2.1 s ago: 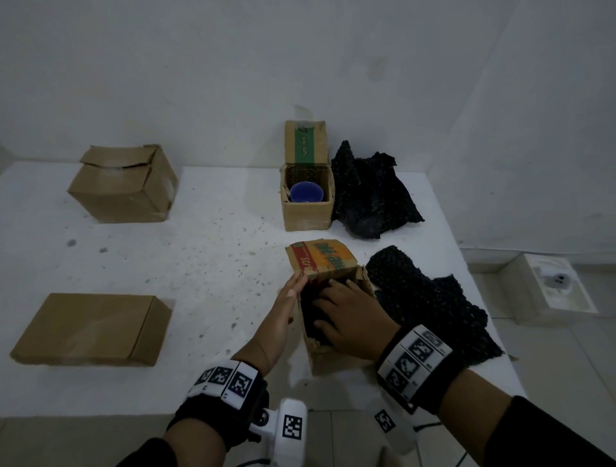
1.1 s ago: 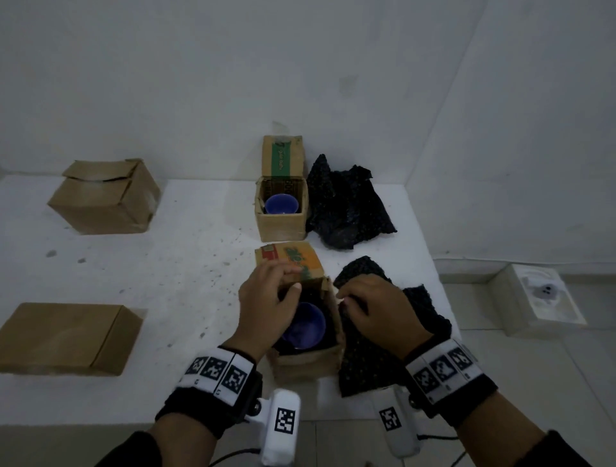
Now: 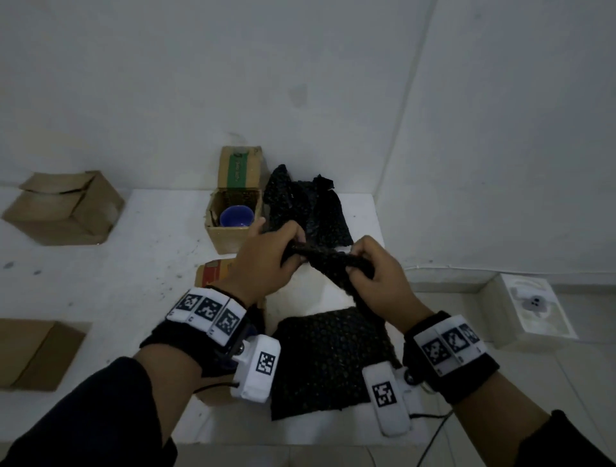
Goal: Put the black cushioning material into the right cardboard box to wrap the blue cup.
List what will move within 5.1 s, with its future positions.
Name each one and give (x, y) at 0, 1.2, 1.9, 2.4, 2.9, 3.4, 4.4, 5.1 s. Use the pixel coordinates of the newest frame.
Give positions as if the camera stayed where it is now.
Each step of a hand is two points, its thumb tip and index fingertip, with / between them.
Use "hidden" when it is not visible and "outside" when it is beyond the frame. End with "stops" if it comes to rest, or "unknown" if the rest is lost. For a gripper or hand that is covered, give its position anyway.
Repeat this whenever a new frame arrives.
cardboard box with orange and red printed flap: (219, 289) (217, 349) (222, 346) (223, 344) (220, 345) (217, 345) (223, 357) (223, 357)
small black bubble wrap piece: (327, 258) (221, 319) (221, 317) (226, 314) (231, 316) (226, 318) hidden hidden
flat black bubble wrap sheet: (329, 358) (329, 358) (329, 358) (329, 358) (329, 358) (329, 358) (313, 369) (346, 358)
left hand: (303, 254)/(301, 247) (199, 332)/(197, 300) (195, 325)/(201, 294) (191, 325)/(197, 298) (192, 324)/(197, 299) (190, 325)/(195, 298) (258, 316)/(257, 280) (319, 374)/(299, 336)
right hand: (350, 268)/(354, 265) (231, 345)/(241, 320) (188, 355)/(210, 338) (195, 354)/(201, 328) (193, 356)/(209, 356) (208, 335)/(237, 320) (280, 346)/(279, 336) (368, 360)/(389, 349)

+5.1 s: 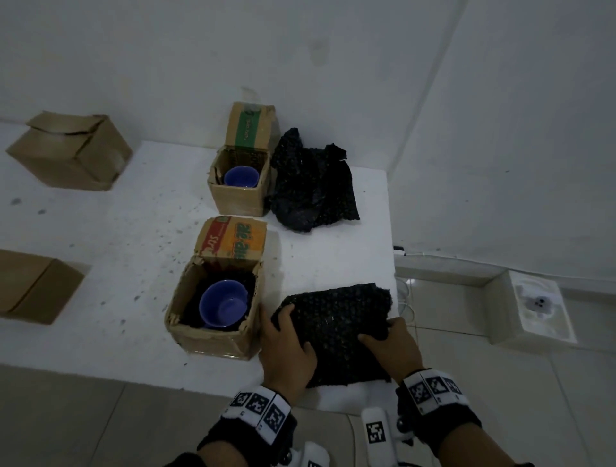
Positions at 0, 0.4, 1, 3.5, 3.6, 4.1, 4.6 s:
cardboard box with orange and red printed flap: (219, 303) (219, 303) (219, 303) (192, 292) (194, 293) (201, 298) (202, 295)
flat black bubble wrap sheet: (337, 330) (352, 333) (238, 280) (254, 272) (253, 272) (244, 273) (241, 275)
left hand: (307, 341)/(291, 302) (310, 333)/(307, 294) (180, 260)/(156, 217) (152, 256)/(180, 251) (158, 259)/(180, 255) (163, 262)/(192, 248) (167, 266)/(194, 250)
right hand: (358, 335)/(381, 327) (378, 326)/(380, 317) (287, 274)/(285, 276) (191, 315)/(198, 288) (188, 314)/(195, 290) (212, 308)/(196, 285) (203, 318)/(198, 288)

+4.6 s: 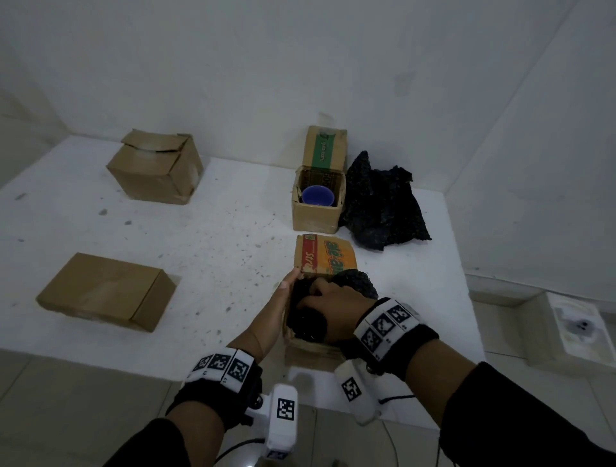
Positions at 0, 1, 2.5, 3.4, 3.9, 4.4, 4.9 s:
flat black bubble wrap sheet: (339, 292) (342, 297) (317, 308) (319, 305) (315, 307) (326, 313) (326, 313)
left hand: (286, 281)/(302, 267) (284, 284)/(299, 268) (281, 291)/(298, 267) (285, 292)/(300, 270) (289, 287)/(296, 270) (293, 276)/(290, 256) (294, 268)/(309, 266)
right hand: (311, 332)/(298, 302) (293, 314)/(323, 286) (323, 321)/(322, 307) (297, 312)/(331, 285) (305, 308)/(325, 284) (338, 281)/(337, 268) (365, 283)/(359, 272)

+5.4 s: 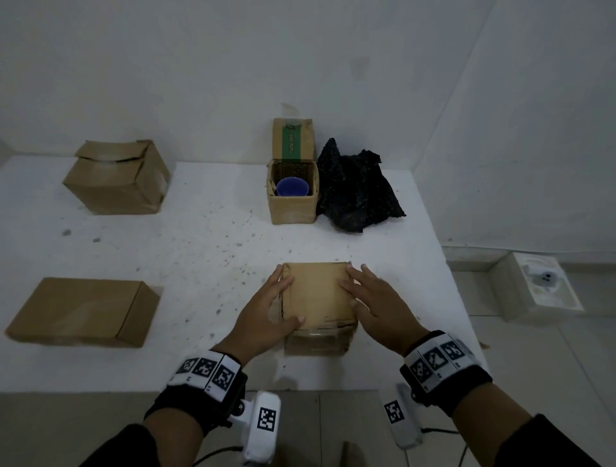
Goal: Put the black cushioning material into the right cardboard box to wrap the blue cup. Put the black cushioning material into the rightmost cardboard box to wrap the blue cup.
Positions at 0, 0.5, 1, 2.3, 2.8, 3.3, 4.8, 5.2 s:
cardboard box with orange and red printed flap: (319, 306) (316, 306) (315, 305) (316, 288) (316, 288) (316, 288) hidden hidden
crumpled black bubble wrap piece: hidden hidden hidden (347, 205) (349, 187) (312, 146) (286, 177) (287, 177)
left hand: (304, 316)/(295, 275) (302, 317)/(291, 274) (303, 318)/(292, 276) (356, 226)/(345, 199) (350, 193)/(348, 182) (302, 149)/(300, 136) (265, 168)/(273, 161) (265, 162)/(275, 158)
right hand: (348, 297)/(337, 278) (309, 355)/(312, 302) (308, 356)/(309, 300) (350, 216)/(347, 212) (348, 181)/(349, 187) (330, 145)/(317, 140) (276, 178)/(283, 176) (277, 178)/(282, 184)

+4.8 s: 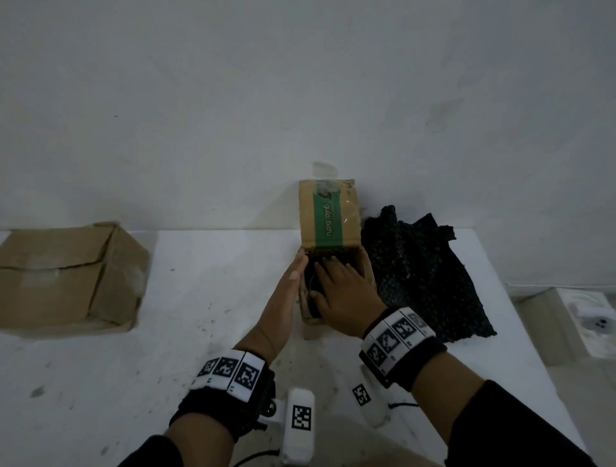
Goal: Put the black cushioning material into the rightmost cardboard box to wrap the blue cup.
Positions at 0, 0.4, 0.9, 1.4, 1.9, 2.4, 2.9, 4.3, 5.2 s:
crumpled black bubble wrap piece: (390, 246) (390, 246) (405, 245) (391, 245) (394, 239) (396, 231) (434, 225) (329, 250) (316, 264)
left hand: (296, 274)/(304, 254) (297, 267)/(308, 251) (424, 261)/(420, 236) (425, 276)/(408, 242) (418, 273)/(395, 232) (420, 262)/(419, 233) (431, 243)/(438, 210) (302, 255)/(319, 245) (297, 269)/(302, 246)
right hand: (313, 289)/(315, 263) (309, 274)/(313, 275) (436, 261)/(417, 256) (426, 266)/(415, 259) (406, 258)/(428, 224) (419, 263)/(424, 264) (466, 241)/(484, 239) (355, 288)/(355, 266) (311, 280)/(322, 263)

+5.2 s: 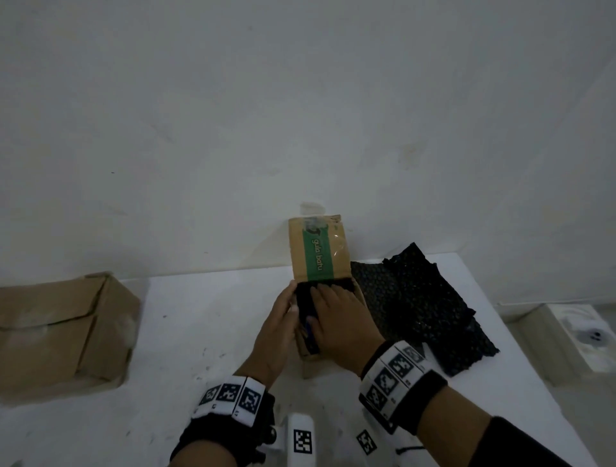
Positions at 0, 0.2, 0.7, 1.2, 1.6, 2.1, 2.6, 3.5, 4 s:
black bubble wrap strip: (414, 294) (414, 294) (414, 294) (414, 294) (414, 294) (414, 294) (421, 316) (361, 300) (322, 293)
right hand: (306, 315)/(316, 296) (303, 324)/(317, 296) (309, 307)/(314, 299) (306, 315)/(310, 315) (311, 319)/(317, 301) (395, 304)/(384, 288) (436, 345)/(436, 326) (398, 286)/(384, 291) (344, 332)/(354, 325)

